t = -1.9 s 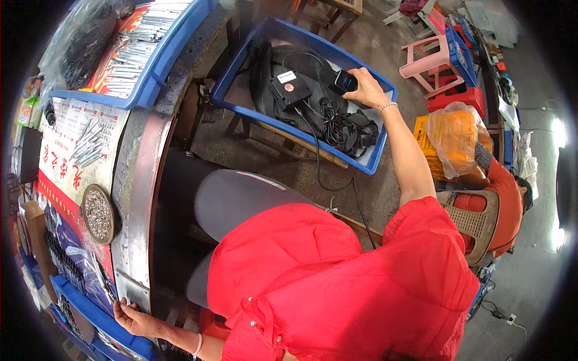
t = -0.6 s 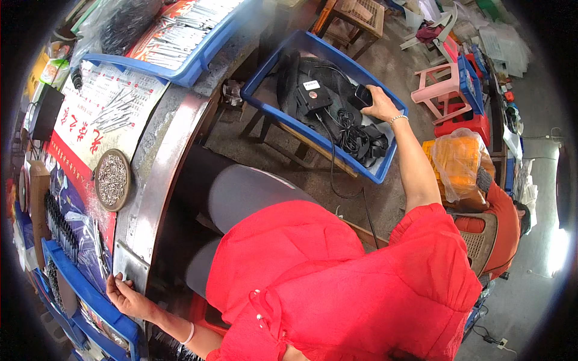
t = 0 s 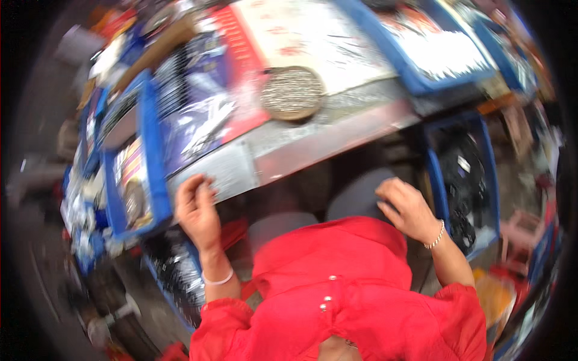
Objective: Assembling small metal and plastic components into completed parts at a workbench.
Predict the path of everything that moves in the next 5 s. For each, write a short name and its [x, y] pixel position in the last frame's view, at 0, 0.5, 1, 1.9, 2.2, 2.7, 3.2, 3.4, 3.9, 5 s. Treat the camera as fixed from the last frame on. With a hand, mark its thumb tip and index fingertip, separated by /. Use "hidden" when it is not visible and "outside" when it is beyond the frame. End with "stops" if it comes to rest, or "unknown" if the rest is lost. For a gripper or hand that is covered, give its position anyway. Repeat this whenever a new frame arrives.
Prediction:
slim silver metal strip: hidden hidden hidden [235, 206] [254, 240] [254, 236] [262, 228] [260, 218] [281, 200] [290, 221]
pointed silver metal strip: hidden hidden hidden hidden hidden hidden [313, 18] [311, 46] [292, 197] [305, 228]
left hand: [203, 186]/[202, 177] [177, 158]/[173, 148] [166, 150]/[165, 146] [236, 210]/[234, 197] [255, 245]/[253, 233] [258, 238]/[255, 224] [267, 240]/[270, 227] [269, 224]/[279, 219] [292, 201]/[306, 203] [312, 224]/[310, 220]
right hand: [384, 206]/[383, 194] [325, 225]/[321, 219] [328, 228]/[323, 220] [340, 58]/[337, 52] [322, 25]/[317, 24] [325, 28]/[322, 28] [325, 21]/[320, 14] [320, 50]/[315, 43] [313, 223]/[301, 219] [305, 213]/[299, 212]

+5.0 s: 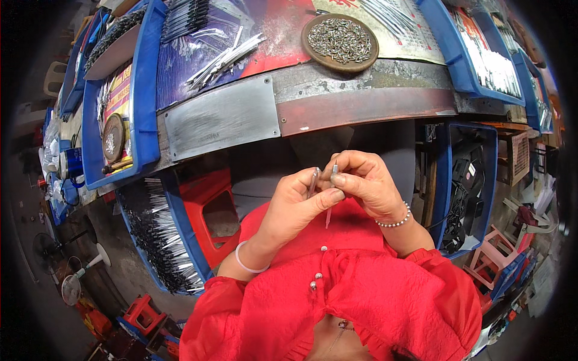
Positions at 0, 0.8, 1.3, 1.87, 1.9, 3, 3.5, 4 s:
slim silver metal strip: [313, 182] [306, 179] [308, 177] [317, 178] [317, 178] [324, 205] [331, 204] [331, 196]
pointed silver metal strip: [331, 195] [324, 189] [325, 180] [341, 197] [340, 198] [328, 198] [334, 202] [334, 194]
left hand: [339, 192]/[336, 186] [330, 186]/[322, 191] [332, 181]/[324, 189] [313, 176]/[322, 174] [314, 177]/[323, 175] [332, 193]/[324, 195] [337, 188]/[331, 188] [333, 179]/[332, 179]
right hand: [337, 178]/[328, 174] [337, 173]/[331, 167] [337, 214]/[325, 206] [345, 189]/[340, 180] [342, 189]/[335, 180] [334, 186]/[334, 181] [334, 169]/[336, 174] [328, 161]/[333, 167]

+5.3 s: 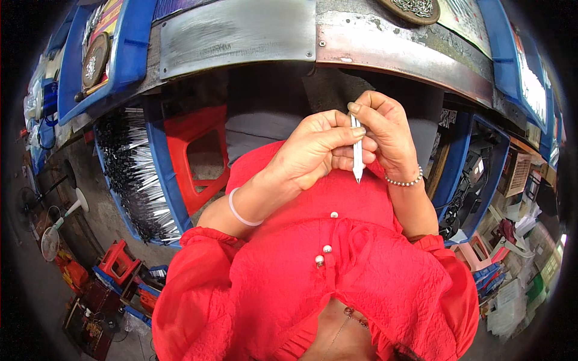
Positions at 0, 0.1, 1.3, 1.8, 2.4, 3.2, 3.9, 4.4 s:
slim silver metal strip: [357, 151] [357, 151] outside hidden hidden outside stops
pointed silver metal strip: [359, 151] [360, 151] [372, 156] [363, 152] [356, 152] [362, 158] [347, 153] [342, 162]
slim silver metal strip: hidden hidden hidden hidden hidden [351, 117] [339, 158] [337, 166]
left hand: [358, 130]/[356, 130] [358, 129]/[355, 129] outside outside outside [346, 124]/[351, 121] [350, 145]/[349, 148] [353, 142]/[345, 150]
right hand: [355, 106]/[360, 116] [355, 106]/[360, 116] [379, 113]/[373, 125] [363, 112]/[362, 124] [354, 116]/[353, 125] [369, 128]/[362, 128] [360, 134]/[360, 130] [357, 128]/[359, 130]

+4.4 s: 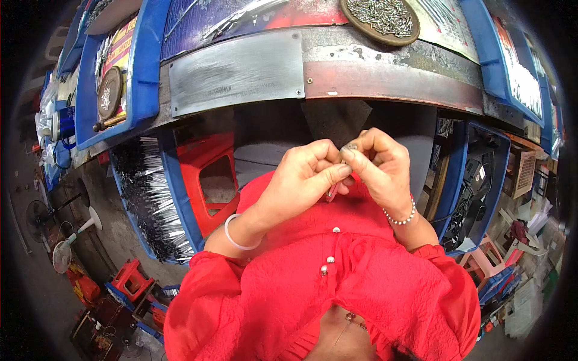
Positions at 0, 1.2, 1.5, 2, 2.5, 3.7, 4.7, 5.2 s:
pointed silver metal strip: [336, 185] [347, 171] [349, 171] [350, 168] [323, 153] [283, 145] [347, 159] [339, 167]
slim silver metal strip: [331, 190] [343, 174] [346, 173] [347, 170] [318, 153] [282, 141] [346, 157] [337, 165]
black plastic piece with stem: outside outside outside outside outside [310, 126] [361, 131] [351, 136]
left hand: [345, 167]/[339, 174] [348, 151]/[347, 155] [350, 151]/[349, 154] [348, 143]/[352, 149] [312, 121]/[336, 141] [265, 123]/[290, 141] [341, 147]/[353, 160] [333, 146]/[348, 164]
right hand: [347, 154]/[350, 155] [344, 133]/[348, 138] [346, 131]/[349, 138] [351, 126]/[356, 135] [330, 130]/[334, 133] [320, 131]/[313, 123] [370, 108]/[357, 113] [361, 111]/[348, 117]

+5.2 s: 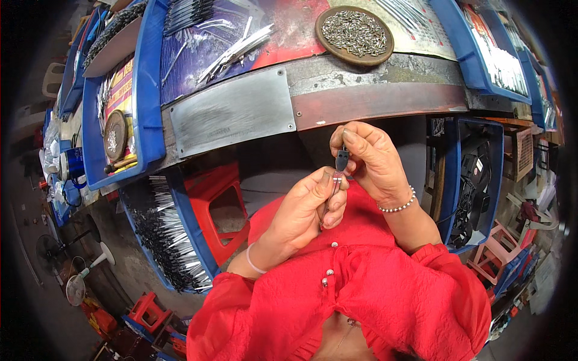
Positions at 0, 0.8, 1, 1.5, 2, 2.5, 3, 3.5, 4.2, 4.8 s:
pointed silver metal strip: [335, 189] hidden hidden hidden [326, 186] [328, 192] [333, 179] [337, 152] [321, 136] [318, 147]
slim silver metal strip: [333, 188] hidden hidden hidden [324, 186] [326, 192] [331, 179] [335, 152] [320, 136] [315, 147]
black plastic piece with stem: [341, 160] [333, 172] [321, 176] [335, 166] [331, 164] [329, 169] [338, 158] [352, 122] [330, 98] [316, 114]
left hand: [327, 171]/[343, 185] [318, 174]/[335, 183] [303, 174]/[319, 182] [309, 162]/[331, 173] [314, 161]/[334, 170] [319, 165]/[337, 175] [321, 154]/[341, 165] [321, 120]/[345, 135] [299, 100]/[333, 114] [296, 114]/[327, 129]
right hand: [348, 135]/[337, 143] [333, 153]/[326, 161] [320, 157]/[312, 169] [330, 147]/[322, 158] [333, 145]/[326, 154] [330, 147]/[325, 160] [336, 132]/[331, 148] [351, 87]/[337, 102] [393, 79]/[379, 83] [360, 75]/[347, 80]

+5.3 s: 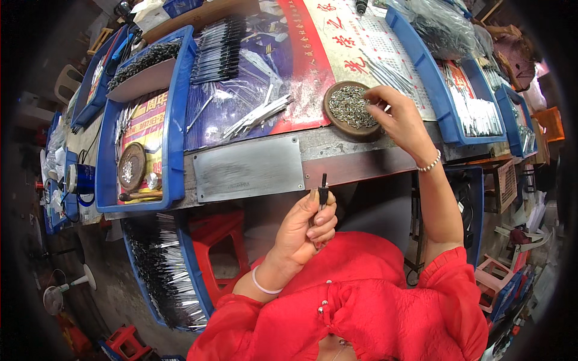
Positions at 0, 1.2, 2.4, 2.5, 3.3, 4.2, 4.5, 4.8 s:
black plastic piece with stem: [323, 192] [334, 195] [339, 203] [338, 202] [344, 211] [344, 212] [345, 212] [344, 207]
tiny metal rivet: [366, 101] [352, 198] [340, 209] [340, 208] hidden hidden hidden hidden
left hand: [311, 191]/[328, 202] [323, 198]/[339, 202] [330, 208]/[338, 213] [330, 208]/[338, 212] [335, 215]/[344, 219] [334, 217]/[346, 221] stops
right hand: [372, 106]/[371, 97] [359, 198]/[358, 193] [341, 210]/[347, 206] [341, 209]/[347, 204] [345, 220]/[349, 202] [343, 220]/[335, 215] [347, 213]/[339, 211] [345, 212]/[338, 214]

